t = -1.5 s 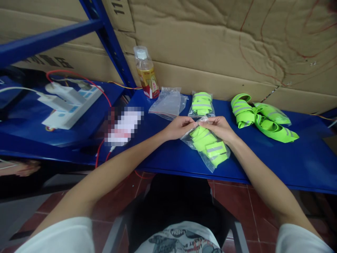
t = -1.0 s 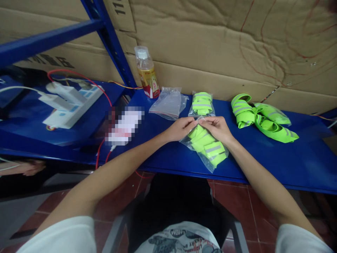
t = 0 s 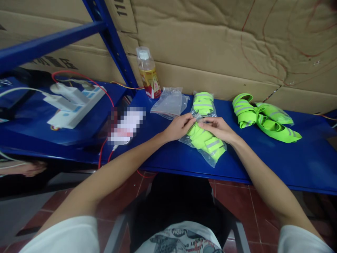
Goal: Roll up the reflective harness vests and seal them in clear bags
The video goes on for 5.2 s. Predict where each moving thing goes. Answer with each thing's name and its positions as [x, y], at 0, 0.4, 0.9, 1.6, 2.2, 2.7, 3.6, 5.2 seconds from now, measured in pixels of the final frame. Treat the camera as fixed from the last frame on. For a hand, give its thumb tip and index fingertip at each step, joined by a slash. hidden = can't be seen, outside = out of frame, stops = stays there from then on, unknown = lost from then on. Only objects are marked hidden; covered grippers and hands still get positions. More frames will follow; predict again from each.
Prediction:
clear bag with rolled neon vest: [206, 143] [206, 142] [208, 106] [223, 106] [226, 108] stops
empty clear plastic bag: [170, 103] [170, 103] [170, 103] [170, 103] [174, 92] [195, 79] [215, 101] [210, 101]
neon reflective harness vest: [244, 110] [244, 110] [244, 110] [244, 110] [244, 110] [244, 110] [244, 110] [269, 94]
left hand: [196, 120]/[190, 126] [199, 118]/[189, 126] [187, 106]/[190, 109] [191, 112]/[192, 104] [179, 103]/[179, 100] [178, 84]/[186, 81] [202, 113]/[200, 100] [199, 113]/[199, 113]
right hand: [198, 125]/[196, 127] [196, 129]/[195, 122] [214, 114]/[213, 106] [229, 103]/[229, 96] [243, 109]/[246, 104] [236, 105]/[233, 104] [215, 112]/[226, 99] [276, 104]/[287, 92]

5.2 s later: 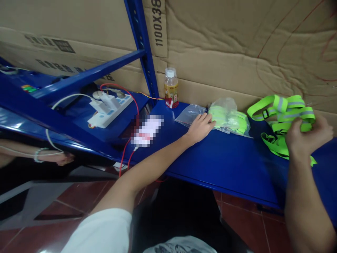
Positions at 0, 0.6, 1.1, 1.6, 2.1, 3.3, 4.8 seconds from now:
neon reflective harness vest: [284, 112] [233, 123] [231, 129] [228, 150] [214, 157] [206, 176] [228, 197]
left hand: [213, 125]/[212, 125] [213, 124]/[218, 112] [202, 96]/[200, 82] [190, 178]/[187, 179] [194, 139]/[191, 137] [205, 139]/[198, 149] [158, 109]/[169, 121]
right hand: [292, 123]/[304, 111] [239, 125]/[238, 122] [231, 129]/[227, 125] [222, 148]/[218, 132] [238, 162]/[232, 154] [213, 156]/[216, 135] [264, 160]/[259, 152]

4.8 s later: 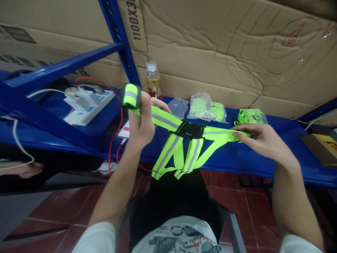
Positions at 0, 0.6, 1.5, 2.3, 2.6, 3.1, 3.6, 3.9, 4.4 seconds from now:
neon reflective harness vest: [189, 137] [190, 134] [194, 121] [192, 139] [195, 140] [196, 141] [195, 142] [194, 143] [196, 141]
left hand: [140, 93]/[152, 107] [136, 91]/[151, 104] [150, 71]/[157, 87] [199, 121]/[200, 118] [202, 133]/[205, 120] [194, 135]/[199, 122] [195, 137]/[196, 135] [197, 130]/[197, 130] [193, 125]/[189, 128]
right hand: [232, 136]/[230, 131] [241, 126]/[250, 125] [256, 89]/[242, 96] [207, 114]/[207, 116] [201, 124]/[211, 117] [205, 128]/[208, 124] [201, 128]/[206, 125] [199, 134]/[197, 128] [195, 136]/[198, 124]

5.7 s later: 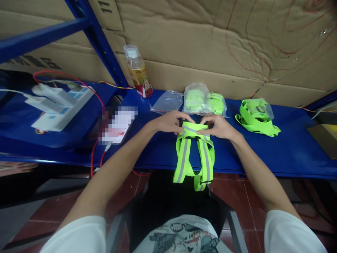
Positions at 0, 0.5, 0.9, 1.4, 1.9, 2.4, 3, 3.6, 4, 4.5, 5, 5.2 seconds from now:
neon reflective harness vest: [194, 144] [194, 144] [194, 141] [193, 141] [193, 142] [194, 142] [192, 141] [193, 142] [191, 142] [191, 141] [189, 141] [188, 142]
left hand: [183, 133]/[194, 125] [190, 132]/[192, 128] [190, 124]/[191, 122] [190, 126]/[192, 125] [190, 125]/[192, 125] [189, 131]/[190, 130] [190, 124]/[194, 117] [186, 125]/[190, 124] [185, 126]/[190, 127] [189, 133]/[187, 129] [185, 132]/[186, 127] [183, 127]/[192, 124]
right hand: [197, 134]/[200, 129] [197, 136]/[195, 131] [199, 124]/[196, 119] [201, 128]/[201, 119] [203, 130]/[204, 130] [201, 132]/[201, 128] [201, 127]/[198, 120] [201, 129]/[201, 122] [201, 132]/[204, 131] [200, 134]/[200, 120] [199, 134]/[200, 125] [201, 133]/[201, 130]

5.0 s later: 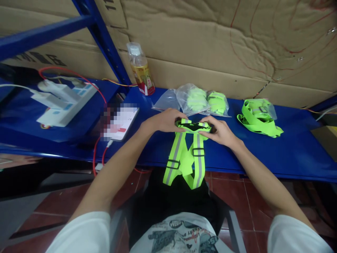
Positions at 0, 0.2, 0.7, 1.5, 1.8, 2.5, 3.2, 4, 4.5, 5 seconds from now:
neon reflective harness vest: [190, 140] [188, 140] [186, 143] [188, 140] [187, 143] [185, 151] [188, 145] [186, 143] [186, 145] [186, 146]
left hand: [186, 130]/[187, 125] [184, 125]/[193, 123] [178, 138]/[190, 124] [183, 144]/[181, 114] [183, 135]/[187, 126] [178, 147]/[181, 140] [181, 141]/[180, 128] [184, 167]/[192, 162] [189, 172]/[194, 163] [192, 183]/[194, 174]
right hand: [200, 133]/[200, 124] [201, 131]/[202, 128] [195, 138]/[195, 123] [198, 137]/[196, 126] [197, 139]/[193, 129] [196, 150]/[195, 131] [198, 142]/[200, 129] [199, 140]/[195, 134] [195, 145]/[193, 138] [193, 146]/[192, 129]

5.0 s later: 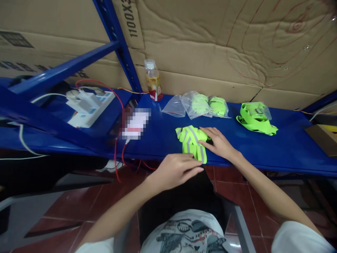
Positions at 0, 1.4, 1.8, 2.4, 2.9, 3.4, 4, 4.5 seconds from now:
neon reflective harness vest: [193, 141] [195, 138] [197, 136] [194, 140] [192, 141] [195, 140] [195, 136] [212, 101]
left hand: [200, 169]/[202, 164] [188, 143]/[189, 134] [189, 138]/[197, 126] [191, 136]/[197, 132] [192, 134]/[199, 133] [192, 132]/[199, 128] [195, 118]/[195, 109] [189, 108]/[190, 106]
right hand: [199, 142]/[198, 128] [200, 144]/[199, 135] [204, 140]/[199, 132] [201, 141]/[195, 132] [201, 142]/[190, 135] [201, 140]/[189, 136] [204, 136]/[193, 133] [219, 102]/[214, 96]

